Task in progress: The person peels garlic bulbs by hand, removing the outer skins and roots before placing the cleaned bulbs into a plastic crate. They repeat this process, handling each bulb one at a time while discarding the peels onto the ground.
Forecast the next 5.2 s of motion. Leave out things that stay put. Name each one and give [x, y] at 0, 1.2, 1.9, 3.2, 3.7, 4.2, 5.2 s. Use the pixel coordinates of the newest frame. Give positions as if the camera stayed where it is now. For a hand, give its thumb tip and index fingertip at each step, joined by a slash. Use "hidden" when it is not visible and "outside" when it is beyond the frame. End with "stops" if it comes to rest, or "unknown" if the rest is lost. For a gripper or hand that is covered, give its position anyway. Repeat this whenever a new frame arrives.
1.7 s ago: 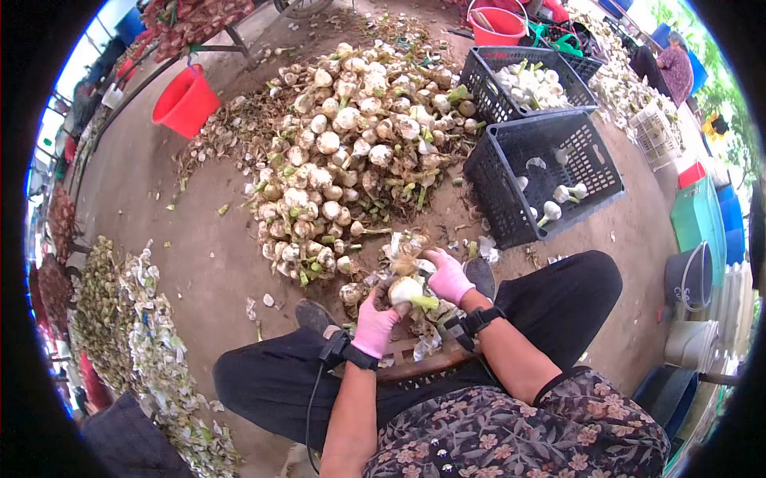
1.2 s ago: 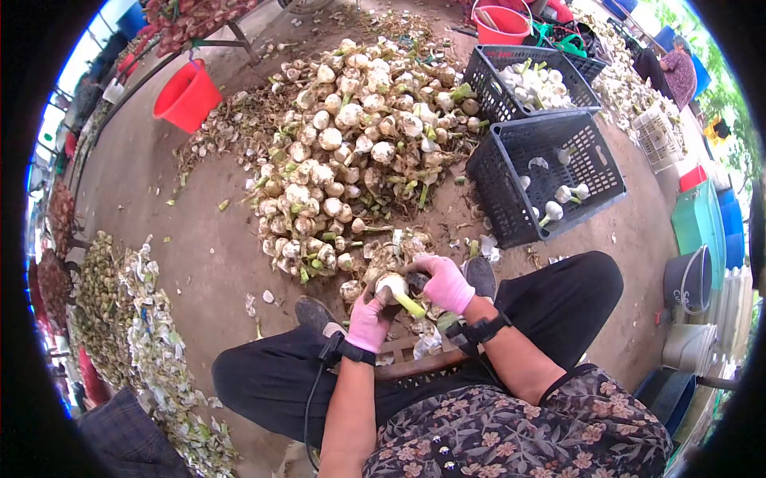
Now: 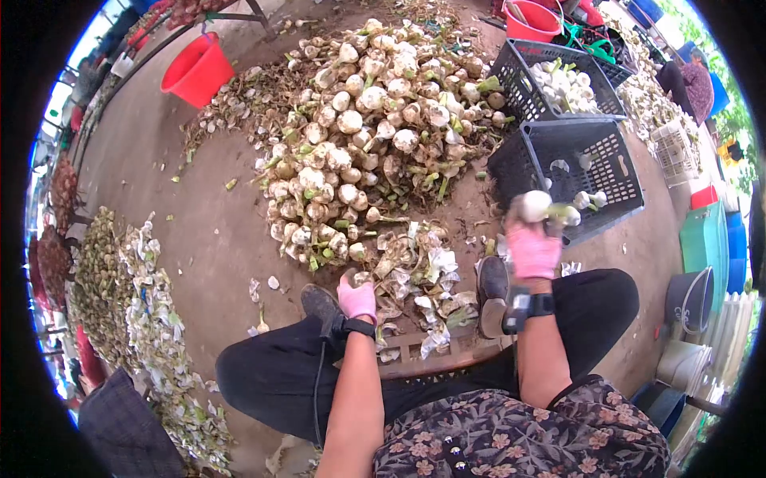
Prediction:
small knife: hidden [438, 262] [441, 268] [455, 257] [435, 281] [431, 287] [444, 278]
garlic bulb with long stem: [534, 207] [583, 177] stops
garlic bulb with green stem: [360, 280] [419, 279] [410, 274] [410, 277] [404, 286] [398, 283] [417, 291]
left hand: [368, 279]/[352, 271] [430, 299]/[410, 267] [413, 283]/[406, 262] [417, 295]/[408, 263] [398, 287]/[407, 270] [394, 284]/[402, 270] [430, 304]/[417, 283]
right hand: [561, 216]/[539, 198] [436, 257]/[424, 249] [434, 268]/[432, 252] [449, 259]/[446, 239] [440, 277]/[435, 265] [433, 285]/[424, 274] [439, 281]/[428, 268]

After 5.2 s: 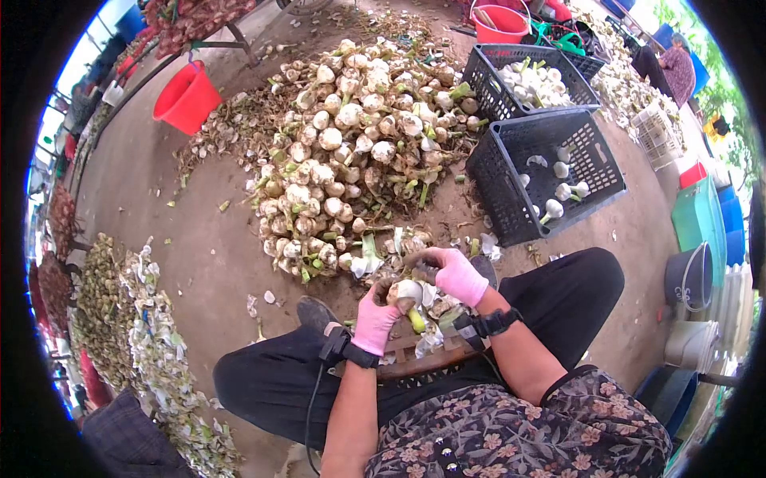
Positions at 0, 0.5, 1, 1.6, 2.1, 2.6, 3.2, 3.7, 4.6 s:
small knife: [423, 274] [415, 294] [420, 280] [417, 267] [414, 255] [407, 274] [412, 281] [413, 276] [426, 271]
garlic bulb with green stem: [405, 294] [401, 302] [415, 305] [514, 195] [557, 202] stops
small garlic bulb: [345, 261] [345, 261] [345, 261] [345, 261] [344, 257] [393, 259] [395, 291] [394, 284] [400, 286]
left hand: [412, 299]/[399, 282] [411, 302]/[401, 291] [424, 308]/[412, 292] [409, 316]/[397, 309] [350, 270]/[350, 258] [396, 265]/[395, 249] [400, 307]/[386, 277] [404, 292]/[388, 274] [401, 293]/[394, 272]
right hand: [418, 277]/[406, 266] [419, 293]/[413, 288] [421, 286]/[419, 279] [539, 200]/[516, 185] [406, 258]/[403, 250] [409, 278]/[404, 266] [401, 278]/[399, 280] [403, 278]/[406, 271] [434, 271]/[419, 250]

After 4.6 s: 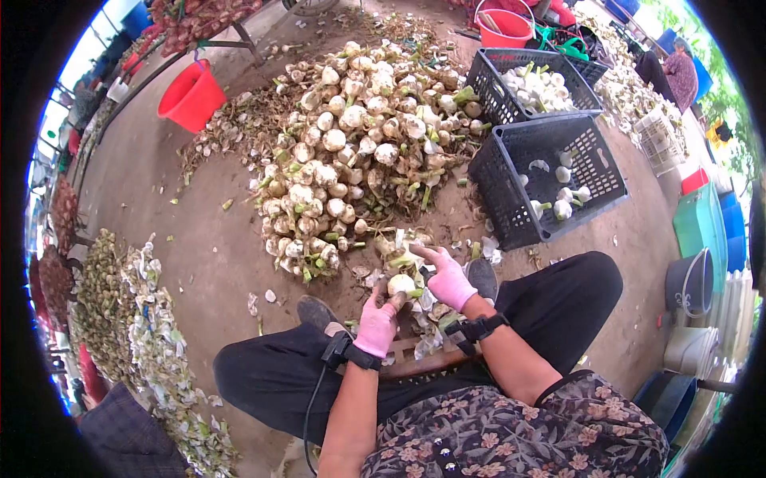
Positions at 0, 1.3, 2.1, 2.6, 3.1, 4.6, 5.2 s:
small knife: [426, 272] hidden [421, 235] [415, 246] [408, 258] [413, 268] [422, 262]
garlic bulb with long stem: hidden hidden [319, 243] [359, 266] [382, 264] [382, 273] [414, 284]
left hand: [402, 294]/[395, 273] [395, 287]/[391, 280] [334, 260]/[326, 245] [368, 269]/[353, 254] [394, 279]/[375, 254] [387, 283]/[377, 266] [408, 296]/[409, 272]
right hand: [435, 273]/[420, 252] [406, 296]/[394, 271] [412, 238]/[412, 231] [410, 269]/[412, 260] [399, 258]/[397, 249] [407, 271]/[407, 263] [437, 270]/[430, 261]

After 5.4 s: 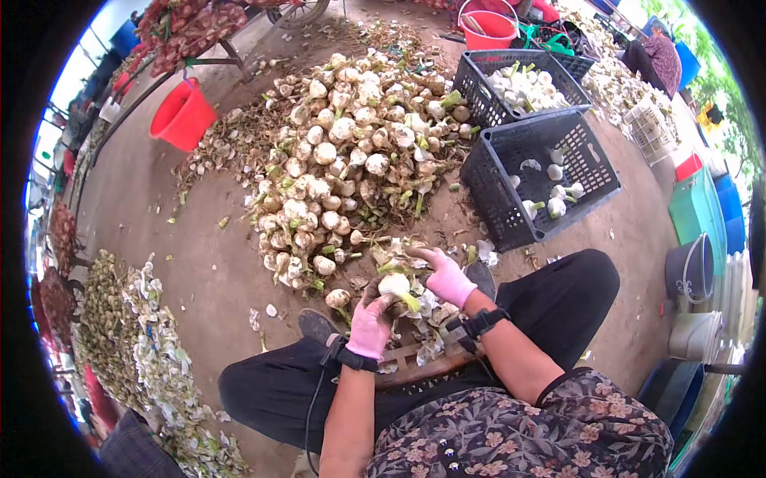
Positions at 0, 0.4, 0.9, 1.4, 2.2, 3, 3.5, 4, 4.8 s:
small knife: [420, 268] [411, 281] [420, 279] [411, 288] [405, 287] [424, 280] hidden hidden [405, 270]
garlic bulb with long stem: [394, 287] [390, 288] [400, 306] [394, 296] [391, 296] [409, 298] [406, 270] hidden hidden
garlic bulb with thick stem: [337, 298] [337, 298] [337, 298] [337, 298] [337, 298] [337, 298] [337, 298] [343, 291] [385, 287]
left hand: [388, 297]/[387, 277] [384, 292]/[383, 278] [379, 296]/[403, 287] [396, 297]/[385, 275] [412, 306]/[378, 269] [419, 302]/[391, 266] [370, 287]/[356, 283] [351, 287]/[332, 283] [410, 296]/[377, 273]
right hand: [431, 272]/[417, 252] [412, 283]/[403, 272] [422, 281]/[423, 277] [414, 289]/[394, 279] [400, 285]/[393, 278] [420, 283]/[420, 276] [412, 277]/[407, 261] [448, 182]/[443, 187] [397, 267]/[398, 258]

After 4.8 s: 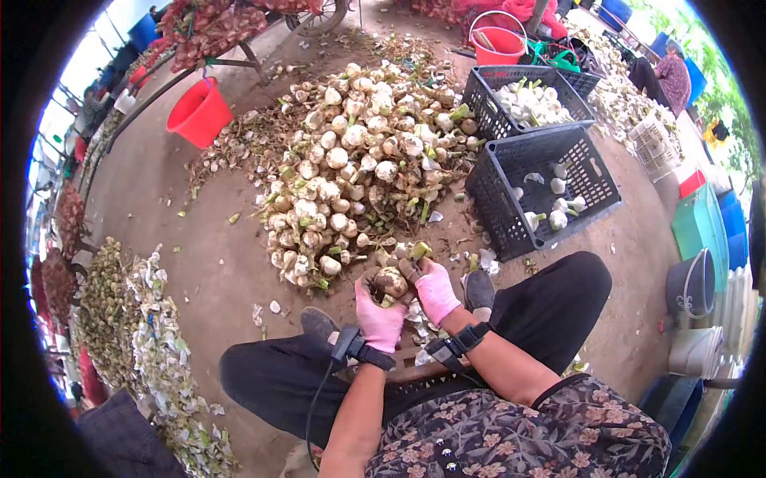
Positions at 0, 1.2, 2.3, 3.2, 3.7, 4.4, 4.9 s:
small knife: [408, 270] [420, 278] [419, 278] [421, 275] [414, 284] [408, 301] [419, 285]
garlic bulb with thick stem: [388, 284] [395, 287] [392, 289] [391, 294] [388, 293] [390, 306] [393, 304]
left hand: [412, 293]/[381, 269] [370, 280]/[391, 279] [404, 304]/[387, 275] [364, 286]/[386, 277] [372, 290]/[387, 278] [384, 299]/[387, 290] [370, 291]/[393, 287]
right hand: [401, 267]/[402, 259] [417, 278]/[414, 269] [413, 283]/[403, 263] [424, 276]/[416, 262] [416, 283]/[403, 270] [415, 298]/[411, 291] [420, 282]/[414, 275]

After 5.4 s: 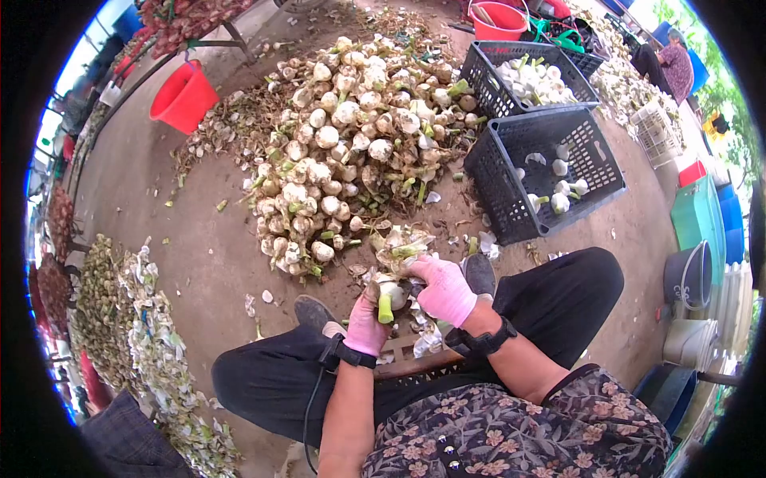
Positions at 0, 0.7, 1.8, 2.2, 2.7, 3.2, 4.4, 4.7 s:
small knife: [410, 284] [424, 270] [419, 248] [408, 265] [415, 253] [414, 267] [420, 268] [415, 274]
garlic bulb with thick stem: [388, 294] [401, 299] [521, 167] stops
garlic bulb with green stem: [322, 251] [322, 251] [319, 243] [341, 233] [395, 265] [386, 276] [393, 278] [387, 282]
left hand: [369, 285]/[389, 278] [390, 311]/[397, 283] [328, 259]/[313, 241] [349, 241]/[333, 232] [414, 280]/[384, 247] [402, 288]/[376, 262] [397, 292]/[387, 268] [378, 285]/[385, 269]
right hand: [419, 285]/[407, 272] [434, 274]/[420, 262] [415, 237]/[412, 243] [403, 269]/[398, 261] [410, 242]/[400, 244] [401, 269]/[401, 262] [410, 276]/[402, 252] [410, 276]/[404, 265]

